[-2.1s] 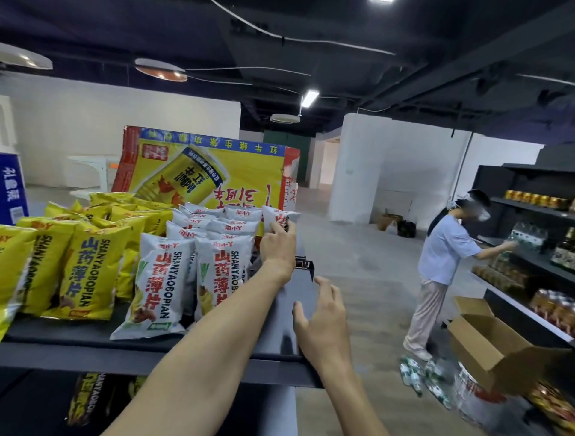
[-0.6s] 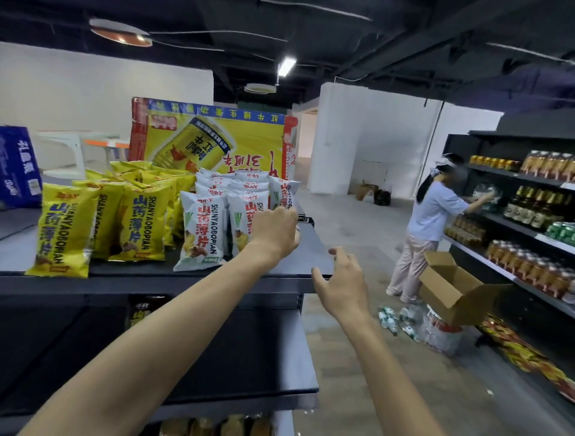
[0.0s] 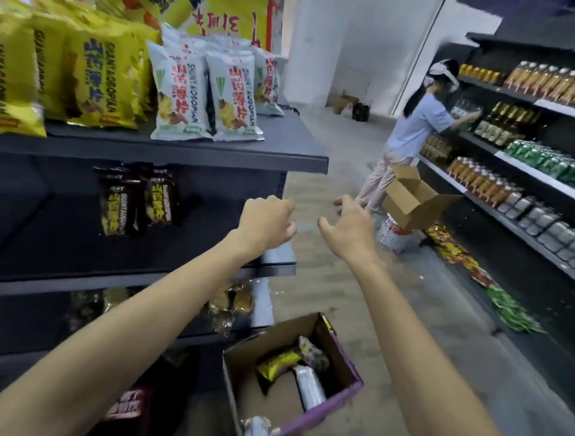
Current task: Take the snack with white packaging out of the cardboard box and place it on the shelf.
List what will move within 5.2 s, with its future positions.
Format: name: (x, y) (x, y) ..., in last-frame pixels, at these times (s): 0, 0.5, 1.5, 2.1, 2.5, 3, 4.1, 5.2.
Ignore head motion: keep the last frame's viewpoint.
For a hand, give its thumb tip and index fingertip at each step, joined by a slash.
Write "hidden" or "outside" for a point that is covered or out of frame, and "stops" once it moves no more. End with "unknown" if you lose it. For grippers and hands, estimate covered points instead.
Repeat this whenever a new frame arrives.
yellow yam chip bag: (279, 364) (279, 364) (288, 361) (274, 379) (276, 383) (265, 388) (270, 388) (279, 342)
white yam chip bag: (310, 387) (310, 387) (310, 387) (309, 388) (296, 390) (292, 391) (291, 382) (303, 332)
left hand: (289, 221)/(280, 218) (283, 361)/(276, 357) (282, 375)/(280, 362) (276, 402)/(268, 375) (274, 392)/(269, 367) (260, 396)/(252, 371) (277, 404)/(264, 372) (289, 354)/(269, 326)
right hand: (322, 217)/(335, 204) (324, 352)/(331, 347) (315, 397)/(314, 382) (313, 404)/(307, 385) (310, 390)/(296, 377) (304, 389)/(294, 379) (295, 400)/(291, 367) (300, 346)/(301, 318)

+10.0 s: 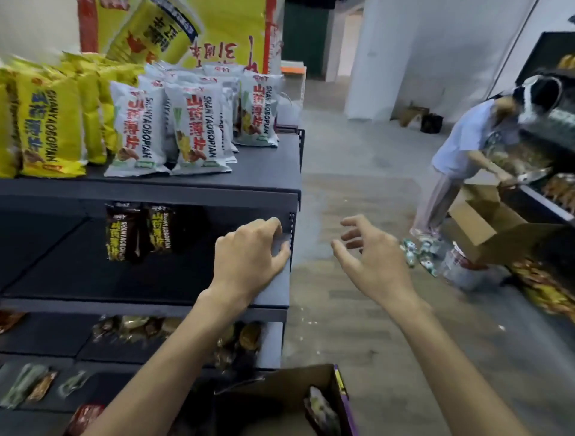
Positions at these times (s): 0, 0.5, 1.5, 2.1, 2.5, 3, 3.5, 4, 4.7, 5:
white yam chip bag: hidden outside outside outside outside outside (259, 423) outside outside (262, 432)
white yam chip bag: (322, 411) (322, 411) (322, 411) (322, 411) (319, 409) (307, 419) (303, 418) (305, 429) (304, 427) (298, 418)
left hand: (289, 241)/(277, 236) (291, 384)/(284, 377) outside outside outside/(277, 431) (284, 428)/(280, 420) outside/(265, 424) outside/(268, 424) outside/(268, 427) outside/(259, 419)
right hand: (333, 241)/(340, 224) (323, 383)/(331, 379) outside outside (326, 419)/(325, 429) (313, 424)/(319, 413) outside/(313, 414) outside/(312, 421) outside/(312, 422) outside/(305, 417)

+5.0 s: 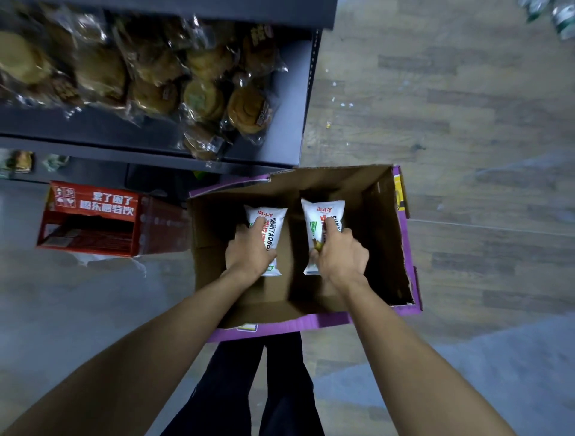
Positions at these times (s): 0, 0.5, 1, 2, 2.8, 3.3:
white yam chip bag: (265, 239) (218, 279) hidden hidden hidden hidden
white yam chip bag: (323, 235) (383, 240) hidden hidden hidden hidden
left hand: (275, 251)/(263, 219) (282, 261)/(248, 177) unknown
right hand: (313, 249)/(330, 222) (329, 268)/(397, 175) unknown

